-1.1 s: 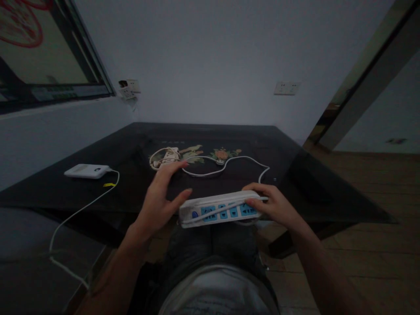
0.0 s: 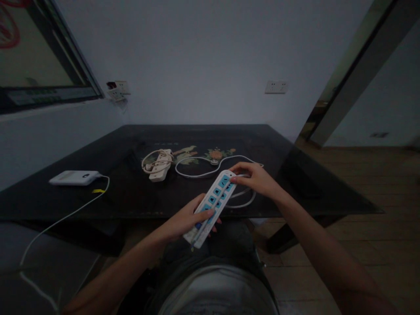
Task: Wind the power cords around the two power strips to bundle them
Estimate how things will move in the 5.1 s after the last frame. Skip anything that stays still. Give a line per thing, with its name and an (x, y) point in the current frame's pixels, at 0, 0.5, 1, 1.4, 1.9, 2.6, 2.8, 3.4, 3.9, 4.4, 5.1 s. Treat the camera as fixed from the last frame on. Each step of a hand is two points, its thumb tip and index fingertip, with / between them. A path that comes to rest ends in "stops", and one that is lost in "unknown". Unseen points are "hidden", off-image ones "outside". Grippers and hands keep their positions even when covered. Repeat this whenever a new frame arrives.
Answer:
white power strip with blue sockets and cord: (213, 205) (210, 206) (212, 210) (226, 220) (197, 187) (176, 176) (174, 175) (176, 170) (181, 171) (173, 171) (171, 169)
left hand: (216, 211)/(216, 200) (212, 213)/(213, 207) (212, 220)/(215, 213) (224, 234)/(226, 218) (201, 195)/(199, 189) (181, 180)/(180, 178) (179, 178)/(177, 174) (182, 174)/(179, 172) (185, 174)/(183, 173) (178, 174)/(178, 173) (175, 173)/(173, 171)
right hand: (229, 180)/(226, 174) (228, 184)/(226, 176) (240, 171)/(242, 174) (215, 184)/(221, 193) (229, 197)/(233, 201) (247, 196)/(240, 196) (236, 214)/(224, 209) (245, 205)/(238, 204) (225, 236)/(222, 232) (251, 203)/(244, 198) (264, 195)/(258, 197)

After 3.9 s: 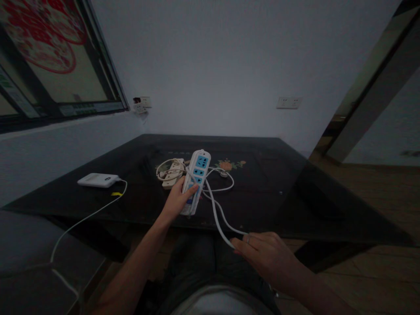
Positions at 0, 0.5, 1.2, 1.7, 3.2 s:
white power strip with blue sockets and cord: (195, 181) (187, 180) (186, 179) (204, 181) (222, 193)
left hand: (199, 184)/(196, 183) (193, 184)/(191, 183) (190, 183)/(187, 181) (208, 187)/(205, 180) (218, 204)/(217, 191)
right hand: (238, 252)/(233, 247) (265, 219)/(257, 214) (278, 213)/(271, 214) (255, 208)/(246, 208) (244, 163)/(244, 167)

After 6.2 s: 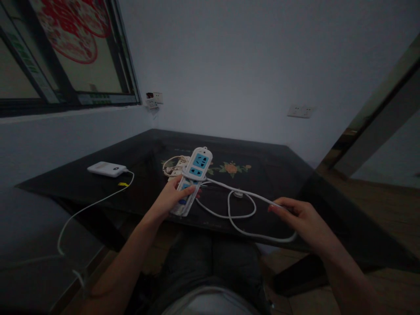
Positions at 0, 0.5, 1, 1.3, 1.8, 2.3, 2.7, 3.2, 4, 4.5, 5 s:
white power strip with blue sockets and cord: (192, 179) (193, 173) (209, 172) (219, 177) (237, 210) (249, 217) (235, 205) (217, 182) (220, 183) (231, 192) (232, 174)
left hand: (197, 186)/(194, 183) (198, 179)/(195, 176) (212, 181)/(207, 177) (222, 188)/(213, 180) (235, 221)/(233, 206) (233, 221)/(241, 211) (226, 213)/(231, 186) (223, 190)/(219, 182) (225, 193)/(221, 181) (230, 204)/(226, 190) (231, 184)/(232, 161)
right hand: (269, 206)/(268, 213) (262, 201)/(250, 202) (240, 214)/(230, 214) (232, 221)/(229, 226) (262, 184)/(259, 189) (252, 178)/(252, 182) (246, 197)/(249, 202) (247, 193)/(247, 199) (256, 174)/(255, 157) (243, 200)/(231, 181) (246, 181)/(235, 165)

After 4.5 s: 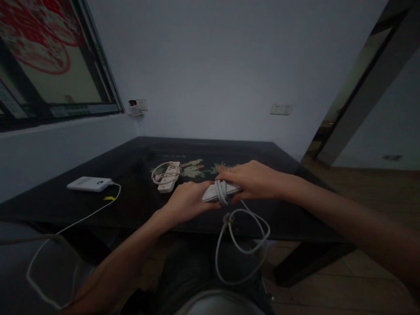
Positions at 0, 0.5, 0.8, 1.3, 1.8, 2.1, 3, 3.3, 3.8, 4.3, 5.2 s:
white power strip with blue sockets and cord: (219, 192) (219, 175) (224, 158) (248, 154) (246, 179) (239, 193) (219, 238) (215, 230) (211, 224) (231, 202) (230, 204)
left hand: (219, 205)/(215, 191) (219, 185)/(218, 162) (213, 190)/(212, 182) (226, 199)/(228, 211) (224, 219)/(225, 230) (219, 216)/(212, 221) (224, 221)/(222, 225) (225, 213)/(220, 215) (226, 207)/(215, 207) (221, 213)/(226, 196) (223, 223)/(227, 209)
right hand: (231, 199)/(218, 182) (232, 181)/(221, 166) (237, 170)/(230, 152) (257, 165)/(253, 150) (252, 189)/(248, 175) (246, 202)/(242, 189) (238, 252)/(224, 224) (232, 248)/(223, 213) (228, 245)/(219, 205) (245, 223)/(241, 189) (240, 220)/(236, 190)

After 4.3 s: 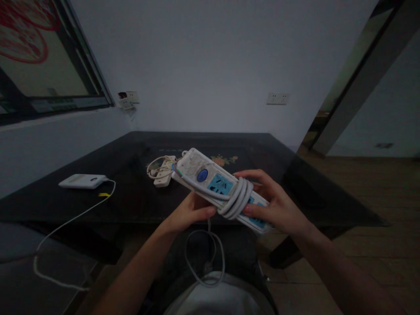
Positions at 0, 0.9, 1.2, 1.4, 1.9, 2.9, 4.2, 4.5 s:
white power strip with blue sockets and cord: (226, 192) (225, 194) (251, 173) (256, 178) (243, 195) (225, 235) (225, 217) (235, 199)
left hand: (217, 204)/(222, 187) (219, 213)/(223, 200) (207, 212)/(206, 228) (207, 224)/(209, 229) (210, 218)/(203, 219) (225, 211)/(215, 206) (224, 197)/(224, 208) (225, 200)/(229, 211)
right hand: (240, 212)/(237, 179) (236, 210)/(231, 180) (258, 184)/(259, 163) (260, 188)/(260, 170) (251, 202)/(247, 185) (240, 248)/(227, 220) (238, 232)/(228, 194) (247, 214)/(242, 178)

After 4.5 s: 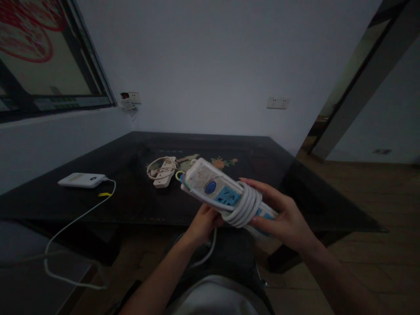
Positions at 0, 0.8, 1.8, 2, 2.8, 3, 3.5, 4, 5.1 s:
white power strip with blue sockets and cord: (235, 201) (275, 186) (243, 202) (232, 220) (228, 247) (227, 250) (225, 224) (244, 194) (228, 250)
left hand: (224, 202)/(228, 213) (215, 230)/(212, 239) (240, 290)/(222, 293) (230, 255)/(217, 248) (225, 183)/(218, 186) (224, 182)/(215, 190) unknown
right hand: (246, 216)/(241, 180) (282, 195)/(282, 174) (251, 209)/(244, 187) (243, 230)/(230, 201) (250, 263)/(223, 221) (251, 267)/(226, 217) (245, 245)/(235, 189) (256, 212)/(255, 172) (243, 260)/(222, 228)

